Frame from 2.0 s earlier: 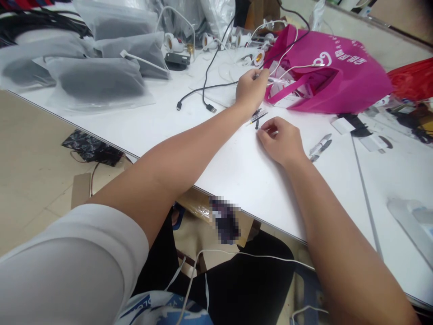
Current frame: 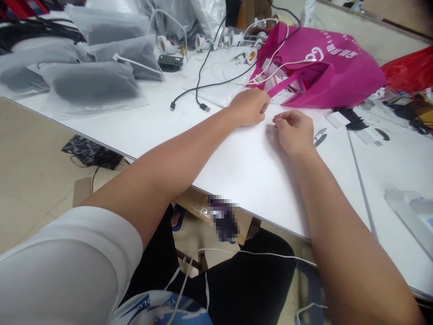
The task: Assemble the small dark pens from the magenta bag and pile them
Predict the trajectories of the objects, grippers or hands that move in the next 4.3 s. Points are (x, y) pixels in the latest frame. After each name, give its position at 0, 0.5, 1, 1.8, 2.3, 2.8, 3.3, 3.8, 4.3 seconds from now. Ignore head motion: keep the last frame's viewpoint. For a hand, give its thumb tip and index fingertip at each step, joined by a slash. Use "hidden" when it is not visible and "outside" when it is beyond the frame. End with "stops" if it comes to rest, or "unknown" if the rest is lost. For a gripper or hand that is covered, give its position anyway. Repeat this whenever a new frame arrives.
dark grey pen: (320, 140) (320, 140) (318, 138) (316, 135) (303, 107) (294, 103) (288, 105) (307, 102) (316, 104)
left hand: (259, 116)/(262, 118) (267, 88)/(262, 102) (262, 86)/(270, 85) (294, 129)/(296, 140) (299, 105)/(291, 117) (299, 82)/(309, 92) (292, 92)/(300, 96) (277, 80)/(296, 93) (282, 72)/(298, 90)
right hand: (277, 123)/(273, 121) (280, 120)/(278, 118) (307, 118)/(313, 117) (307, 141)/(321, 137) (296, 112)/(294, 119) (293, 105)/(296, 118) (281, 109)/(285, 120) (298, 110)/(296, 114) (291, 120)/(296, 118)

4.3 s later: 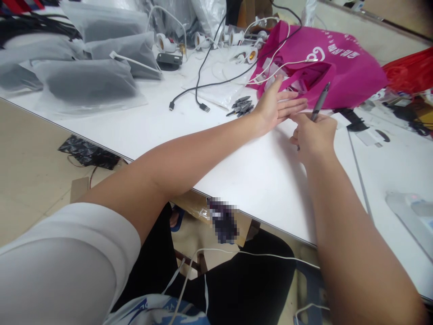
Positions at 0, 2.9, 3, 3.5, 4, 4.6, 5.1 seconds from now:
dark grey pen: (319, 105) (307, 103) (309, 102) (313, 103) (320, 102) (315, 103) (293, 109)
right hand: (292, 120)/(298, 119) (282, 118)/(290, 118) (283, 118)/(291, 117) (285, 115)/(297, 117) (288, 110)/(300, 115) (285, 114)/(295, 115) (278, 105)/(287, 121)

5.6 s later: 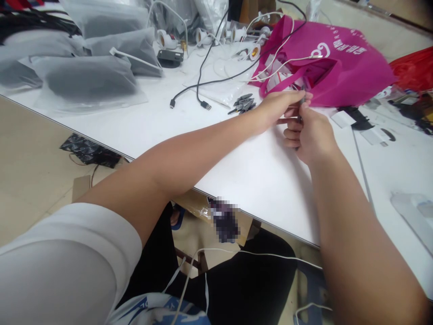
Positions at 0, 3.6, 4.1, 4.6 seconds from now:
dark grey pen: (300, 106) (266, 100) hidden hidden
left hand: (312, 87)/(304, 93) (270, 110)/(268, 108) (285, 95)/(275, 96) (314, 127)/(314, 121)

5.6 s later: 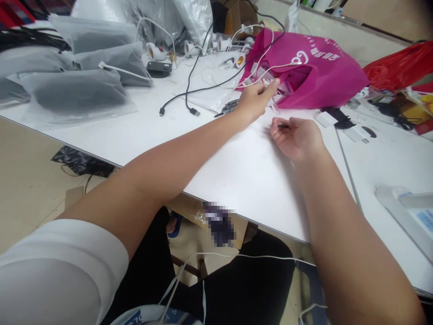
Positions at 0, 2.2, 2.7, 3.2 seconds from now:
silver-white pen: hidden hidden (323, 116) (289, 98)
left hand: (286, 78)/(280, 102) (243, 98)/(250, 96) (257, 73)/(256, 80) (283, 96)/(282, 113)
right hand: (288, 119)/(289, 113) (300, 99)/(285, 109) (307, 114)/(321, 115) (287, 106)/(286, 116)

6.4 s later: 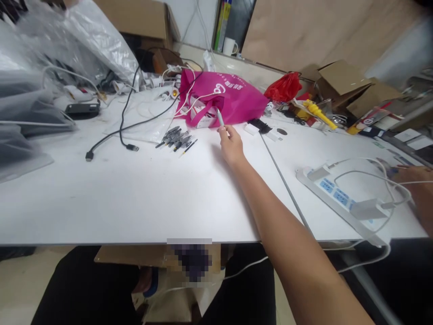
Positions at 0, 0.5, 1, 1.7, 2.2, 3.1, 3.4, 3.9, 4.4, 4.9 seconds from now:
silver-white pen: (221, 119) (222, 118) (217, 118) (210, 126) (213, 128) (206, 122) (187, 107) (197, 120) (199, 126) (195, 127)
thin black pen refill: hidden hidden hidden hidden hidden hidden (204, 129) (213, 125) stops
right hand: (219, 123)/(218, 133) (217, 121)/(218, 134) (214, 121)/(217, 134) (204, 126)/(214, 138) (203, 125)/(213, 137) (201, 126)/(212, 139) (200, 132)/(208, 141) (207, 126)/(214, 137) (205, 128)/(211, 138) (208, 130)/(210, 138)

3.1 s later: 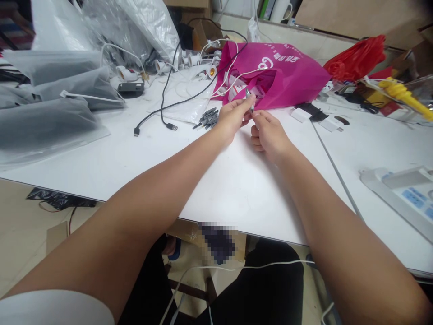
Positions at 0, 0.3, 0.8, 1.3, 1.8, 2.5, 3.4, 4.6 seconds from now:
silver-white pen: (250, 99) (229, 82) (237, 98) (240, 104) (235, 106) (224, 96) (221, 105) hidden
thin black pen refill: hidden (246, 108) (258, 103) (254, 108) (255, 107) (247, 102) hidden hidden
left hand: (255, 94)/(249, 104) (235, 76)/(235, 86) (239, 87)/(245, 92) (257, 95)/(252, 105) (258, 94)/(253, 102) (241, 83)/(249, 88) (222, 109)/(224, 110) (221, 108)/(224, 103)
right hand: (244, 103)/(254, 120) (241, 112)/(248, 123) (251, 103)/(257, 118) (248, 107)/(252, 119) (250, 109)/(252, 119) (246, 110)/(248, 123) (249, 107)/(252, 122) (250, 108)/(256, 119)

